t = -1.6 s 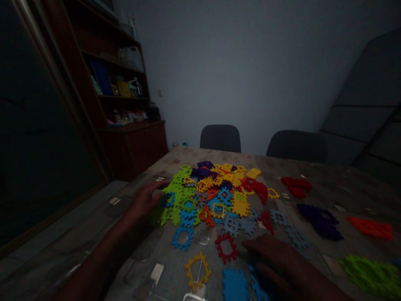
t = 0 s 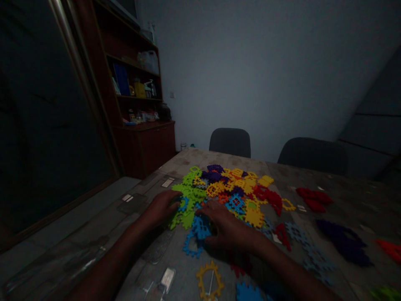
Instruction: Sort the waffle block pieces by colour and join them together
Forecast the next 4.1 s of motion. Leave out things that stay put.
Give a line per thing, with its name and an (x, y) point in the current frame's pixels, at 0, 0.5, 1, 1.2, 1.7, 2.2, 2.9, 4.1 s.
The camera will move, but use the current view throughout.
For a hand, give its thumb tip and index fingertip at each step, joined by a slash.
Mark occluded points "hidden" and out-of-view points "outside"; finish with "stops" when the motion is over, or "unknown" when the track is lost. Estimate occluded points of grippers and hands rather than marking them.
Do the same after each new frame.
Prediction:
blue window-grid waffle piece: (202, 227) (292, 281) outside (286, 300) outside stops
blue window-grid waffle piece: hidden (200, 222) (198, 226) (198, 223) (193, 219) (227, 251) (280, 299) outside
left hand: (178, 203)/(183, 197) (189, 206)/(194, 201) (195, 230)/(203, 212) (194, 229)/(203, 212) (190, 223)/(198, 205) (223, 260)/(230, 225) outside/(299, 276) (228, 248)/(234, 226)
right hand: (206, 243)/(195, 216) (307, 299)/(276, 259) outside/(284, 284) outside/(271, 293) outside/(272, 268) outside/(279, 263) (317, 283)/(295, 258) outside/(276, 267)

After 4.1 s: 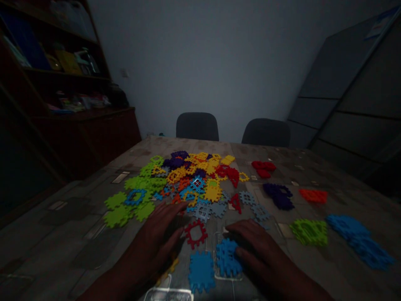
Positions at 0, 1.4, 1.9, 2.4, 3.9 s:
solid blue square waffle piece: hidden (187, 194) (191, 191) (191, 193) (201, 269)
left hand: (182, 228)/(189, 207) (176, 197)/(179, 202) (189, 196)/(183, 188) (191, 197)/(185, 189) (193, 298)/(205, 254)
right hand: (237, 253)/(226, 231) (245, 276)/(220, 237) (244, 278)/(221, 235) (244, 280)/(221, 233) (249, 281)/(221, 230)

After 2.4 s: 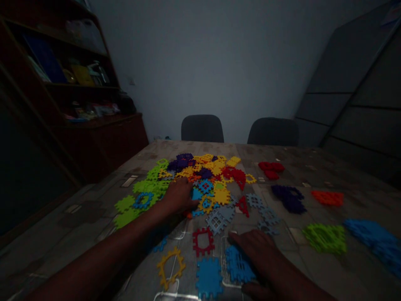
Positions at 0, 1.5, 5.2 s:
blue window-grid waffle piece: (239, 268) (242, 270) (379, 233)
blue window-grid waffle piece: (239, 265) (242, 268) (380, 231)
blue window-grid waffle piece: (239, 263) (242, 265) (380, 228)
solid blue square waffle piece: (209, 277) (209, 281) (285, 240)
solid blue square waffle piece: (197, 196) (208, 275) (291, 235)
left hand: (197, 200)/(190, 192) outside/(212, 260) (287, 244)/(287, 222)
right hand: (254, 288)/(228, 237) (259, 290)/(228, 235) (358, 201)/(338, 192)

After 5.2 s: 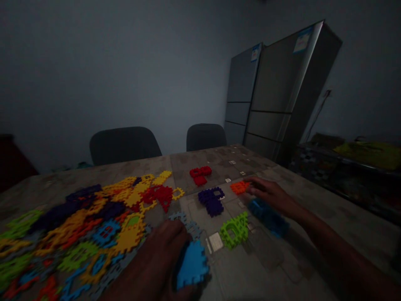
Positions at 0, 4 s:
solid blue square waffle piece: (193, 267) (259, 204)
solid blue square waffle piece: (191, 262) (260, 202)
left hand: (194, 272)/(195, 241) (238, 210)/(242, 198)
right hand: (246, 190)/(239, 184) (272, 211)/(249, 189)

